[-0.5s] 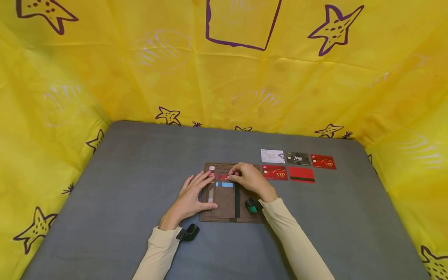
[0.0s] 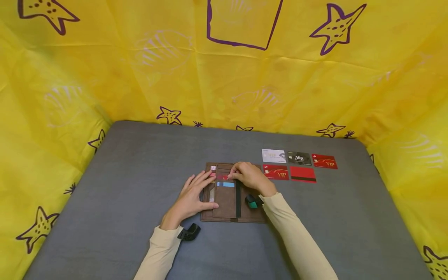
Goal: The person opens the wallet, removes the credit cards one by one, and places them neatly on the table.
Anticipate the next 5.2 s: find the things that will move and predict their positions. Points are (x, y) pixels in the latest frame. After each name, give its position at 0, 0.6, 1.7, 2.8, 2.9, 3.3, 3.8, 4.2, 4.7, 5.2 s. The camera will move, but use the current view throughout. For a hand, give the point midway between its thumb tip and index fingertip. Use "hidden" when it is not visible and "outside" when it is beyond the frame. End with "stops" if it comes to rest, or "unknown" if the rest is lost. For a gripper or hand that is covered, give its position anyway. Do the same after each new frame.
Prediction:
red VIP card: (224, 177) (224, 177) (225, 174) (237, 166) (239, 167) (246, 171) (278, 165) (291, 167) (303, 169) (320, 171)
right hand: (227, 178) (227, 179) (224, 174) (244, 163) (245, 164) (254, 169) (287, 164) (301, 165) (315, 166) (334, 171)

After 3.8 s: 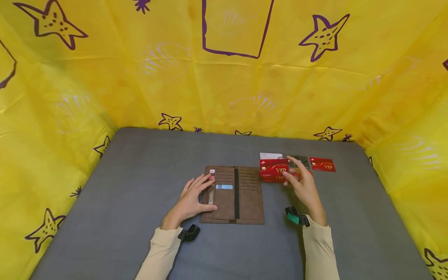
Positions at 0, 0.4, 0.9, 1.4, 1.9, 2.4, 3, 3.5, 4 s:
red VIP card: (274, 167) (287, 168) (299, 171) (316, 173) (331, 181) (332, 182) (327, 182) stops
right hand: (283, 166) (297, 167) (311, 168) (330, 173) (347, 182) (344, 185) (335, 184) stops

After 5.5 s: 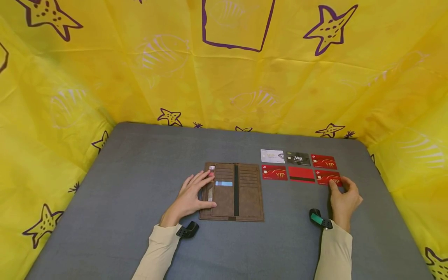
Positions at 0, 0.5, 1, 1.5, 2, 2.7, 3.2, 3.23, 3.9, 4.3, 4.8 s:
right hand: (338, 180) (325, 169) (285, 166) (245, 179) (230, 186) (227, 186) (227, 186) (227, 186) (226, 180) (225, 186) (225, 186)

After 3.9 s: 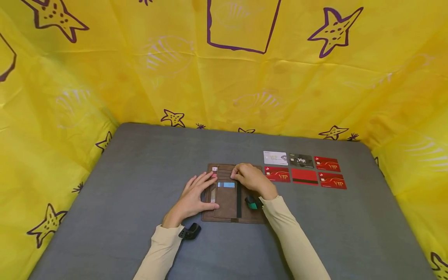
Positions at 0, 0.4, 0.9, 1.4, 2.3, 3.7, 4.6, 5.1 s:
light blue card with black stripe: (226, 185) (225, 185) (225, 185) (224, 185) (226, 182) (244, 175) (266, 189) (276, 191)
right hand: (229, 181) (228, 187) (228, 187) (228, 187) (228, 181) (249, 171) (273, 188) (283, 191)

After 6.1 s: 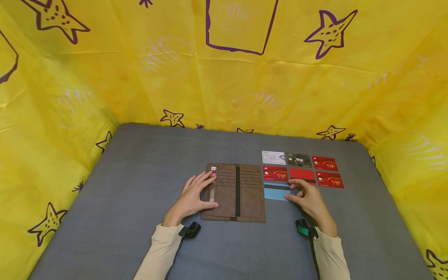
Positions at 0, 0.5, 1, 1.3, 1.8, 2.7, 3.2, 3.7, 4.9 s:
right hand: (286, 190) (286, 190) (286, 190) (283, 188) (249, 197) (227, 212) (233, 210) (244, 194) (243, 198)

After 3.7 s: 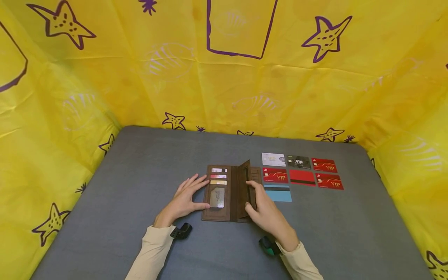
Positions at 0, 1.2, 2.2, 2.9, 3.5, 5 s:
right hand: (244, 195) (243, 198) (221, 182) (221, 171) (222, 171) (222, 166)

